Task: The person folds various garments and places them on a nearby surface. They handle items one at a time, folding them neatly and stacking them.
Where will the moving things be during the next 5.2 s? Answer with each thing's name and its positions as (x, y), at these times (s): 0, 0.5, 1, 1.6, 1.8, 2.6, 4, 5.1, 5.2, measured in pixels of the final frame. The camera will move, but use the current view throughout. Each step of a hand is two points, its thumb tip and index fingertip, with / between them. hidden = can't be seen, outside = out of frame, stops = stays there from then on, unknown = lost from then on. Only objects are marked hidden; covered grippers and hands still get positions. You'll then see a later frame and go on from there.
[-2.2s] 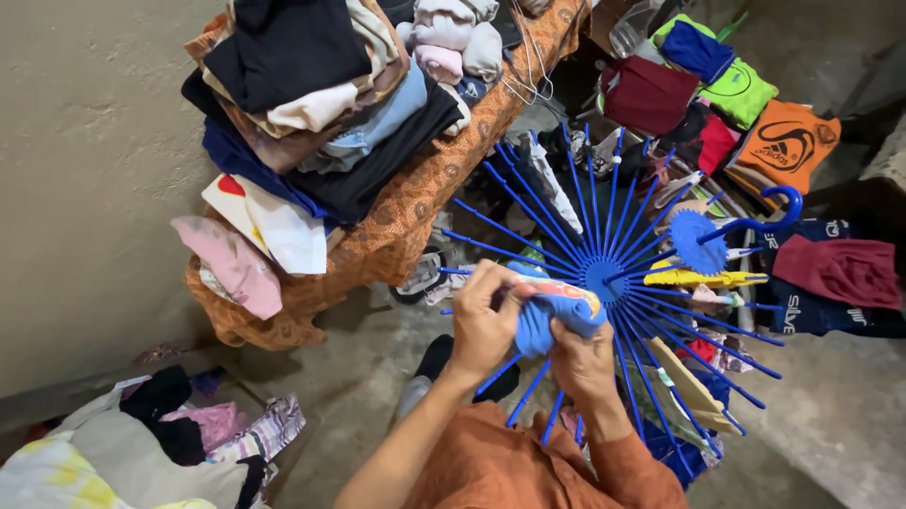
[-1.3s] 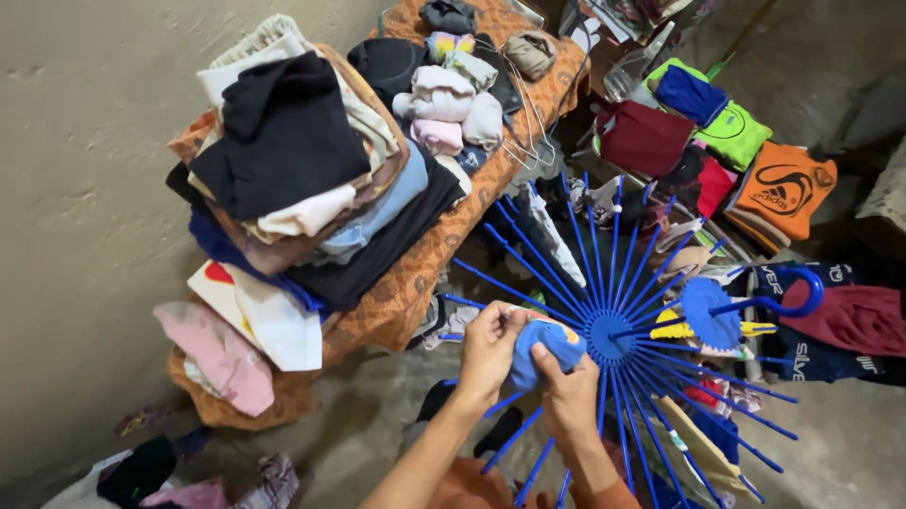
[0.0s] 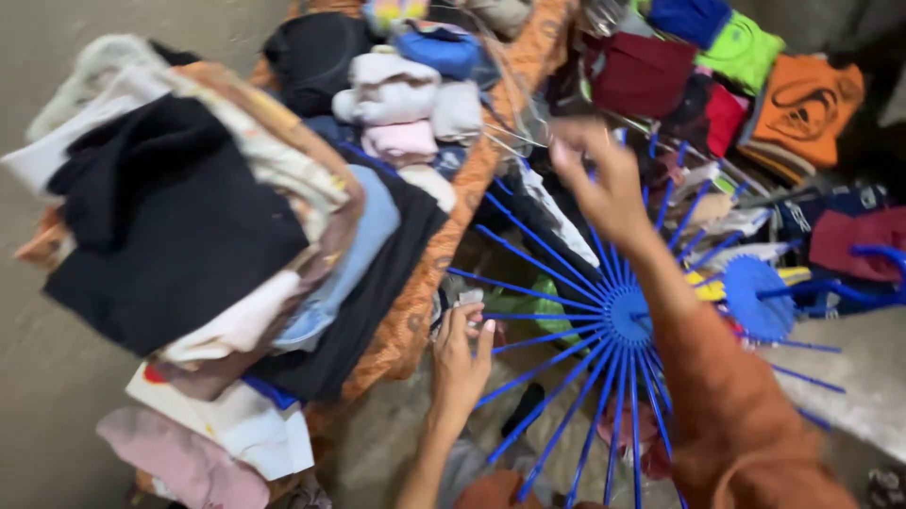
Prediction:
teal and white striped top: (727, 470) (727, 470) (686, 446) (716, 440) (756, 490) outside outside outside outside
blue round spoked clothes hanger: (630, 315) (630, 315) (624, 330) (632, 328) (643, 336) (629, 345) stops
left hand: (490, 323)/(480, 306) (671, 446)/(665, 423) (669, 475)/(677, 443) (654, 482)/(666, 452) (678, 467)/(682, 438) outside outside outside outside
right hand: (557, 152)/(552, 135) (720, 471)/(721, 465) (716, 493)/(719, 489) (738, 462)/(742, 466) outside outside outside outside outside

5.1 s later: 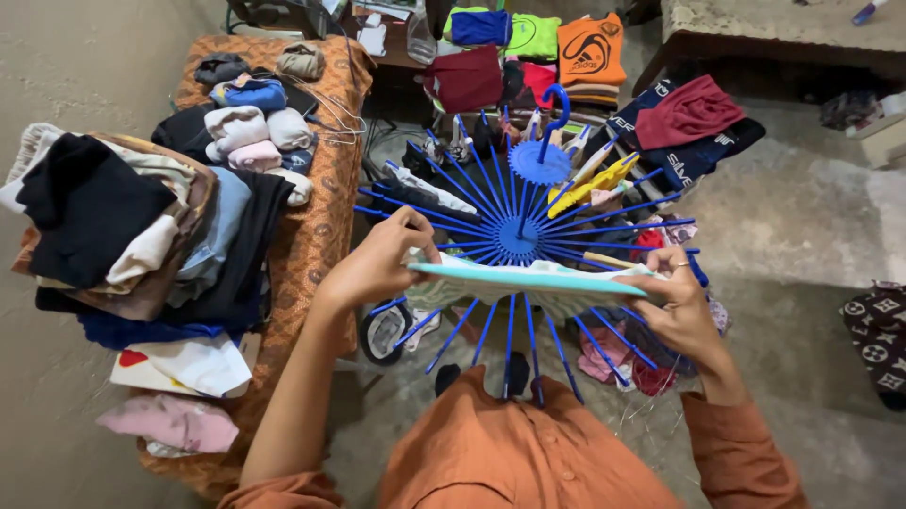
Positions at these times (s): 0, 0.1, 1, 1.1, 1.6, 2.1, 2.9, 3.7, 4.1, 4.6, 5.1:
teal and white striped top: (527, 284) (527, 285) outside outside outside outside hidden hidden hidden hidden hidden
beige underwear: (612, 262) (612, 262) (612, 262) (612, 262) (612, 262) (612, 262) (612, 262) (620, 293) (616, 294) (639, 291) (746, 301)
blue round spoked clothes hanger: (518, 238) (518, 238) (518, 238) (518, 238) (518, 238) (518, 238) (518, 238) (518, 238) (515, 246) (518, 250) (505, 262)
left hand: (428, 283)/(432, 262) (434, 272)/(432, 254) outside outside outside outside (409, 424)/(393, 391) (597, 323)/(610, 290) (592, 330)/(605, 302) (590, 335)/(602, 307) (718, 319)/(718, 302)
right hand: (630, 304)/(619, 279) (624, 302)/(621, 285) (422, 466)/(396, 480) outside outside outside (452, 379)/(456, 366) (664, 308)/(656, 310) (643, 308)/(638, 319) (689, 294)/(687, 293) (700, 324)/(713, 292)

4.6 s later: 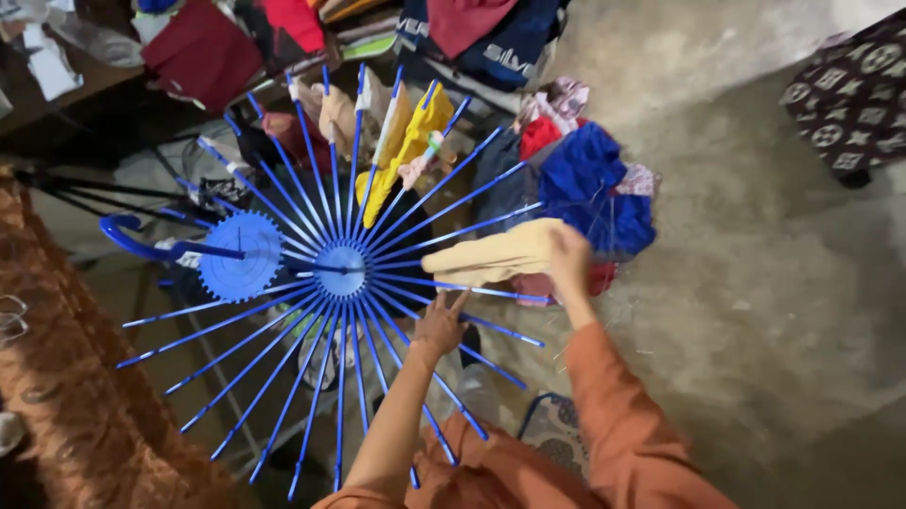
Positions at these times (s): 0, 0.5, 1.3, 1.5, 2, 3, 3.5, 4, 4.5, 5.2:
beige underwear: (495, 254) (577, 369) outside outside outside outside outside outside hidden outside
left hand: (469, 326)/(470, 285) (550, 349)/(548, 308) outside outside outside/(297, 490) outside/(211, 456) outside outside outside outside
right hand: (551, 230)/(551, 226) (523, 382)/(518, 339) (349, 471)/(332, 442) outside outside outside outside outside outside outside

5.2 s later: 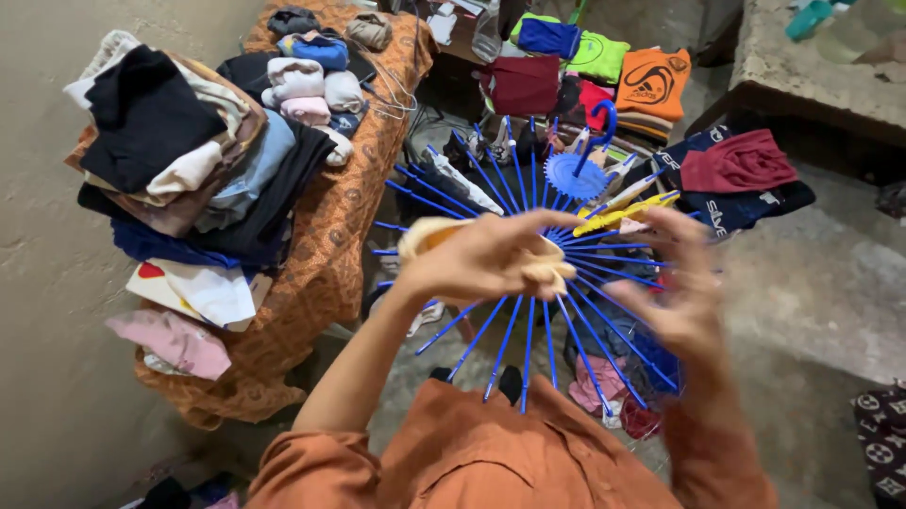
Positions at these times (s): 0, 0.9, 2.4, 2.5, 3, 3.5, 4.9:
beige underwear: (474, 252) (579, 239) (370, 299) (299, 220) (139, 83) (161, 89) hidden
left hand: (543, 282)/(576, 212) (487, 212)/(523, 165) (358, 324)/(356, 291) (269, 254)/(267, 231) (145, 152)/(127, 123) (153, 107)/(137, 78) (589, 166)/(586, 176)
right hand: (603, 290)/(645, 213) (629, 266)/(652, 261) (378, 300)/(360, 266) (322, 246)/(287, 207) (163, 112)/(144, 80) (168, 127)/(145, 90) (607, 357)/(620, 354)

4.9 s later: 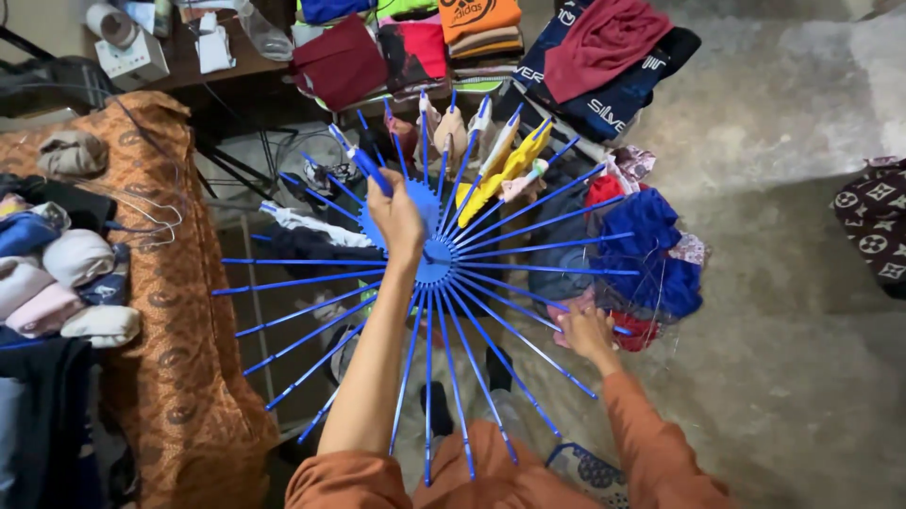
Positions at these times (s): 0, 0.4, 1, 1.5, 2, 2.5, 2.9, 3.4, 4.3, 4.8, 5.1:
black bra: hidden hidden hidden hidden (541, 294) (541, 294) (541, 294) (541, 294) (634, 317) (624, 326) (577, 342)
blue round spoked clothes hanger: (430, 260) (429, 269) (423, 238) (430, 241) (411, 228) (399, 226) (401, 223) (375, 215) stops
left hand: (393, 171)/(399, 182) (428, 140)/(439, 150) (340, 103)/(356, 119) (400, 173)/(394, 173) (364, 156)/(357, 146) (361, 170)/(362, 156) (414, 199)/(392, 170) (503, 327)/(502, 294) (566, 324)/(551, 303) (565, 359)/(582, 324) (394, 301)/(395, 278)
right hand: (558, 320)/(570, 304) (566, 364)/(570, 365) (527, 321)/(532, 309) (568, 366)/(582, 338) (557, 363)/(574, 332) (547, 349)/(561, 332) (553, 340)/(563, 330) (559, 324)/(559, 321) (655, 314)/(655, 328) (630, 403)/(648, 353) (718, 443)/(650, 413)

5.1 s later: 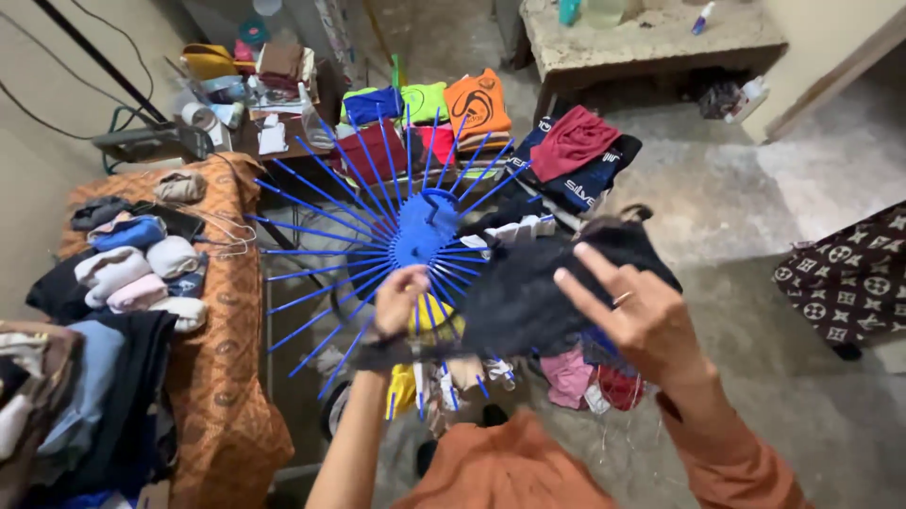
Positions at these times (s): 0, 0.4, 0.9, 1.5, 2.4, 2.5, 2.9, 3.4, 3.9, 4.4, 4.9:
black bra: (545, 294) (578, 298) (506, 315) (422, 368) (284, 476) (232, 496) (33, 452) outside outside outside outside
left hand: (424, 281)/(425, 267) (357, 260)/(361, 255) (551, 370)/(470, 269) (412, 386)/(393, 310) (221, 441)/(259, 429) (211, 438)/(240, 432) (90, 371)/(63, 337) outside outside outside (31, 370)/outside
right hand: (606, 305)/(563, 271) (666, 290)/(670, 251) (546, 312)/(532, 278) (488, 304)/(450, 290) (335, 351)/(324, 359) (311, 356)/(286, 383) (182, 382)/(167, 361) outside (9, 324)/outside (52, 335)/(35, 316) (94, 326)/(87, 305)

